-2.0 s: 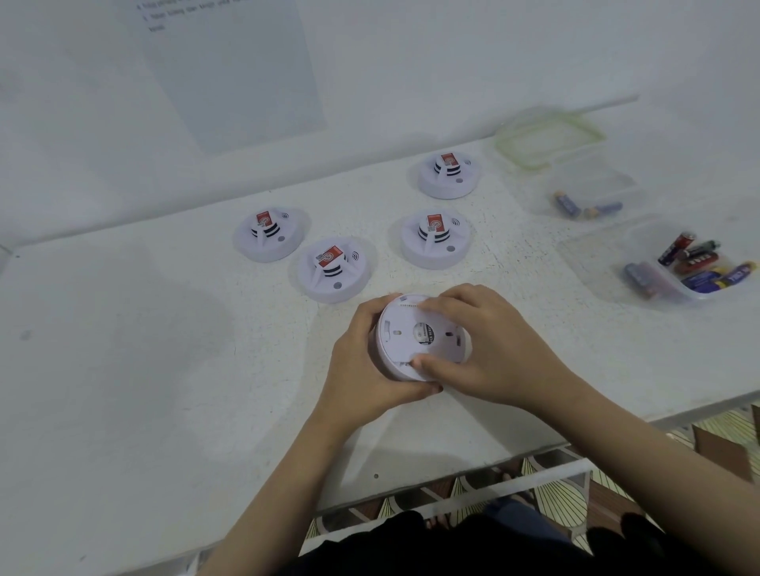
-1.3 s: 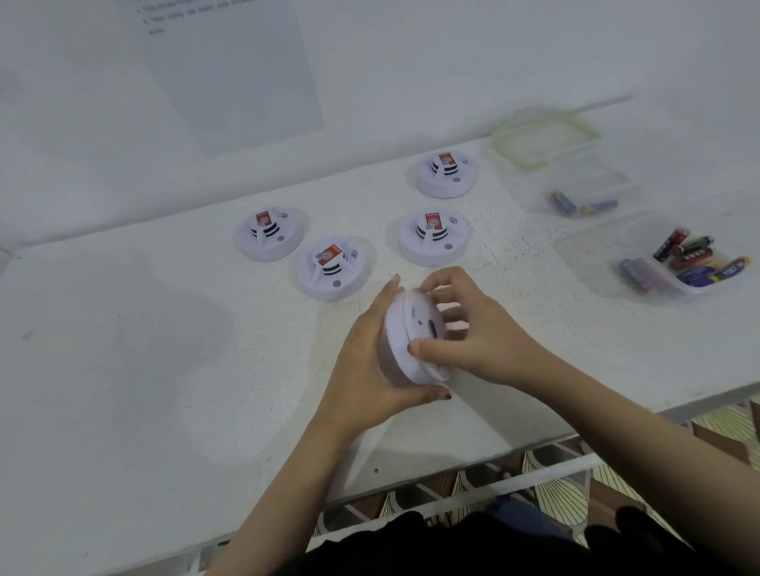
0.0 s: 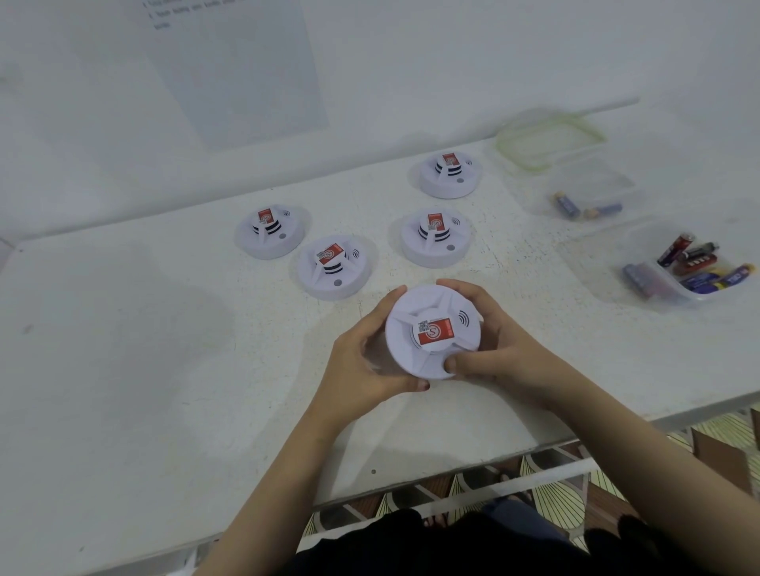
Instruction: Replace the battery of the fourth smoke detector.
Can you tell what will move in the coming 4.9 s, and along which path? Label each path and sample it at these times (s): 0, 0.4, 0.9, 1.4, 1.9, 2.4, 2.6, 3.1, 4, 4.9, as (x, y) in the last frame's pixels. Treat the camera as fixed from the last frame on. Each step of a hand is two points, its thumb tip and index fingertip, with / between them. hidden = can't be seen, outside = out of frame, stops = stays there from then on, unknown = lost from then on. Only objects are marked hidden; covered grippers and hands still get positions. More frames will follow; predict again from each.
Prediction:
right hand: (444, 366)/(435, 290) (444, 367)/(435, 289) (446, 368)/(436, 289) (461, 338)/(436, 288) (468, 334)/(435, 290) (467, 334)/(435, 290) (469, 335)/(437, 291) (471, 333)/(438, 292) (472, 342)/(439, 293) (477, 346)/(435, 291)

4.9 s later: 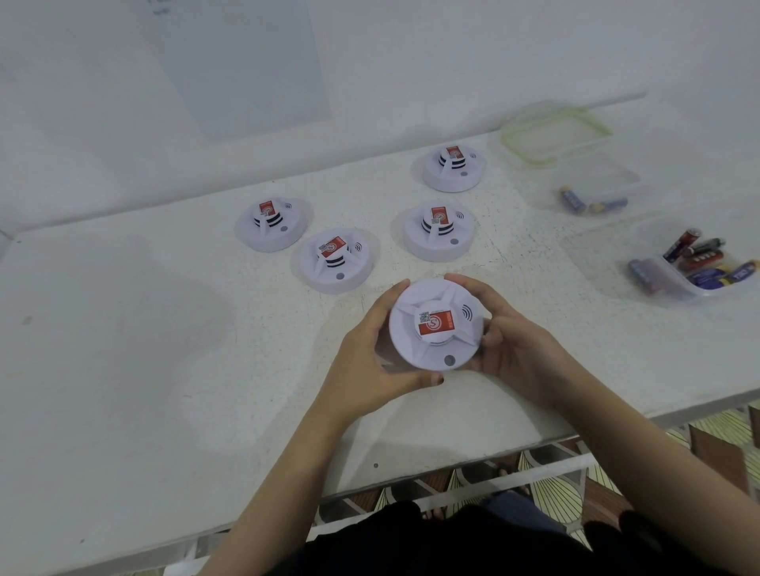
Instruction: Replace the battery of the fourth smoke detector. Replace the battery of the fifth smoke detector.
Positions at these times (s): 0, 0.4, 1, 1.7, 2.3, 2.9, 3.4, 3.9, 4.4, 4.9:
white smoke detector: (436, 324) (436, 325) (398, 226) (377, 192) stops
white smoke detector: (452, 167) (452, 167) (452, 167) (452, 167) (458, 166) (487, 135) (496, 246) (477, 302) (471, 305) (471, 304)
white battery cover plate: hidden hidden hidden hidden hidden (496, 121) (505, 232) (482, 292) (475, 296) (474, 297)
left hand: (443, 373)/(412, 284) (443, 376)/(411, 286) (420, 263)/(382, 198) (389, 212)/(348, 170) (472, 184)/(451, 126) (492, 157)/(463, 114) (504, 283)/(470, 218) (493, 356)/(478, 258) (485, 347)/(473, 260) (483, 342)/(492, 253)
right hand: (481, 341)/(439, 285) (478, 339)/(440, 285) (513, 285)/(493, 274) (516, 282)/(492, 273) (530, 265)/(516, 259) (540, 248)/(523, 230) (505, 271)/(508, 201) (468, 332)/(458, 267) (463, 333)/(444, 271) (468, 337)/(438, 275)

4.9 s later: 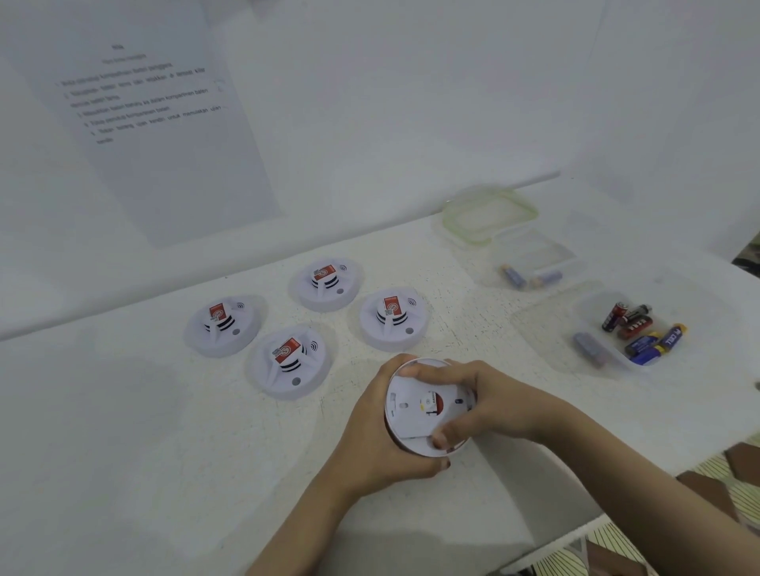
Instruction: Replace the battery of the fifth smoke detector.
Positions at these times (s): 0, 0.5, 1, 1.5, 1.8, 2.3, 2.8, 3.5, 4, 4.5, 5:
white smoke detector: (430, 406) (429, 409) (429, 412) (428, 411) (422, 404) (427, 407) (427, 403) (428, 409) (429, 411) (428, 404) (506, 346)
white battery cover plate: (430, 404) (429, 405) (430, 407) (431, 406) (426, 397) (428, 401) (484, 358) (505, 372) stops
blue and yellow battery: hidden hidden hidden hidden hidden hidden (450, 403) (450, 405) (455, 403) (487, 380) (645, 334)
red battery: hidden hidden hidden hidden hidden hidden (438, 402) (439, 405) (440, 407) (438, 399) (516, 343)
left hand: (447, 445)/(441, 359) (447, 449)/(440, 359) (442, 455)/(438, 370) (441, 458)/(438, 364) (441, 450)/(429, 356) (443, 448)/(437, 363) (446, 455)/(420, 360) (459, 460)/(419, 368) (461, 455)/(423, 369) (457, 454)/(415, 366) (538, 398)/(493, 304)
right hand: (430, 444)/(394, 379) (435, 442)/(394, 379) (453, 443)/(398, 381) (455, 436)/(394, 383) (444, 429)/(403, 366) (437, 434)/(413, 369) (476, 386)/(479, 327) (455, 389)/(447, 386) (438, 394)/(446, 383) (490, 374)/(492, 360) (610, 326)/(603, 299)

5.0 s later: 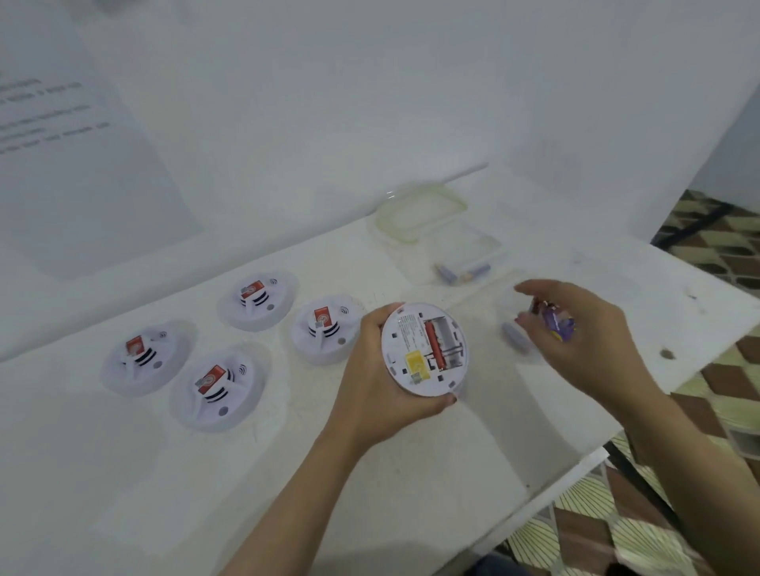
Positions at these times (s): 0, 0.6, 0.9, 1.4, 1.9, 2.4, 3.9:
white smoke detector: (424, 349) (473, 306) (471, 287) (487, 263) (447, 239) (416, 238) (436, 226)
red battery: (435, 344) (486, 311) (488, 291) (530, 264) hidden hidden hidden
blue and yellow battery: (474, 273) (474, 273) (474, 273) (474, 273) (474, 273) (469, 262) (452, 220)
left hand: (459, 397)/(408, 309) (492, 347)/(469, 266) (493, 325)/(465, 250) (515, 303)/(473, 231) (488, 273)/(426, 214) (448, 269)/(405, 214) (468, 244)/(414, 198)
right hand: (525, 315)/(516, 290) (498, 334)/(477, 292) (501, 307)/(479, 277) (550, 254)/(523, 259) (521, 236)/(509, 243) (464, 252)/(464, 253) (457, 208)/(434, 202)

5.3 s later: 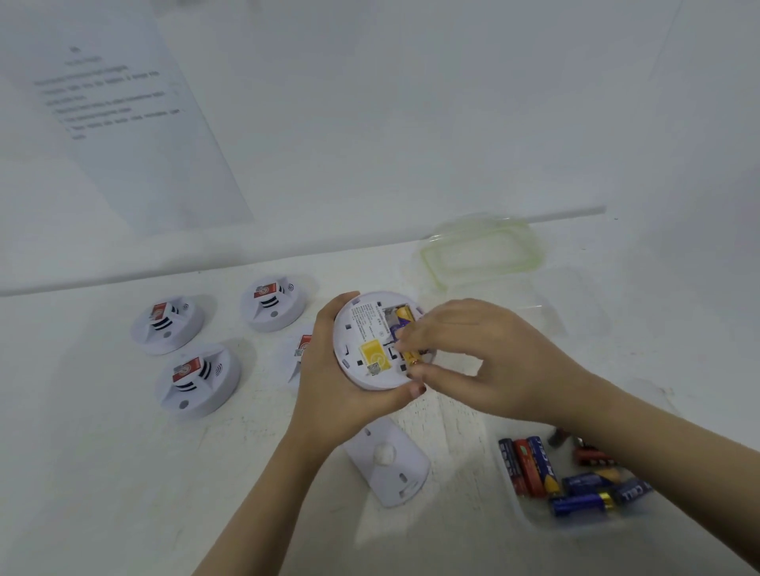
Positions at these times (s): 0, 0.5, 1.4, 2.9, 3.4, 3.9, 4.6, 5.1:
white smoke detector: (382, 340) (348, 393) (251, 504) (236, 509) (236, 514) (216, 523) (236, 508) (261, 490)
white battery cover plate: (387, 460) (387, 460) (377, 462) (243, 504) (245, 508) (237, 513) hidden hidden
blue and yellow battery: (407, 321) (380, 379) (283, 496) hidden hidden hidden hidden hidden
blue and yellow battery: (404, 340) (365, 387) (267, 500) hidden hidden hidden hidden hidden
left hand: (421, 386)/(367, 301) (387, 458)/(334, 335) outside/(255, 439) outside/(229, 458) (240, 574)/(227, 463) outside/(224, 464) outside/(220, 455) (261, 546)/(247, 435)
right hand: (413, 360)/(400, 346) (369, 409)/(366, 316) (358, 491)/(379, 415) (209, 546)/(230, 468) (199, 557)/(245, 480) outside/(229, 457) (265, 512)/(260, 452) (260, 532)/(272, 436)

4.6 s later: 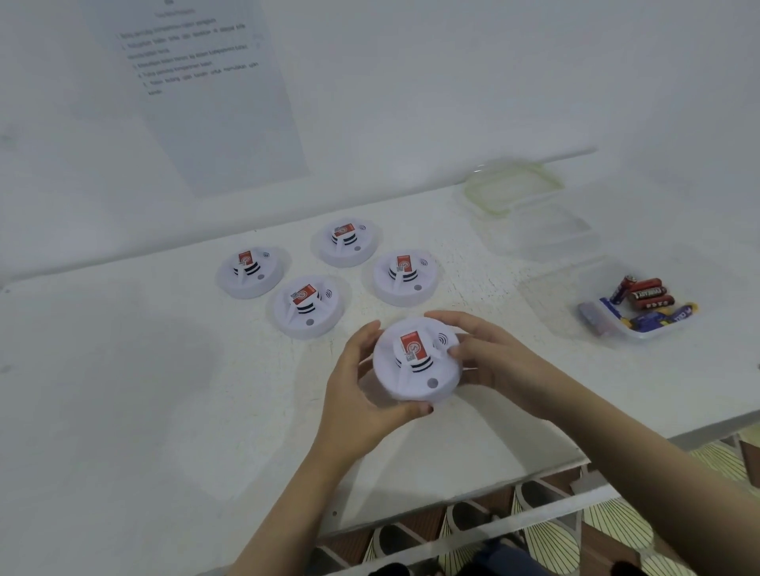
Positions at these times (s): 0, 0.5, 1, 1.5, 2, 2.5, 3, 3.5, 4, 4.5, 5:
left hand: (432, 404)/(388, 329) (435, 391)/(393, 321) (436, 391)/(394, 322) (437, 390)/(396, 322) (434, 397)/(392, 323) (431, 392)/(394, 321) (431, 389)/(394, 320) (431, 388)/(397, 319) (426, 391)/(396, 319) stops
right hand: (448, 352)/(420, 322) (435, 378)/(421, 313) (437, 379)/(422, 315) (437, 384)/(422, 319) (439, 370)/(424, 315) (453, 368)/(426, 314) (453, 368)/(426, 312) (448, 363)/(428, 312) (449, 366)/(427, 310) stops

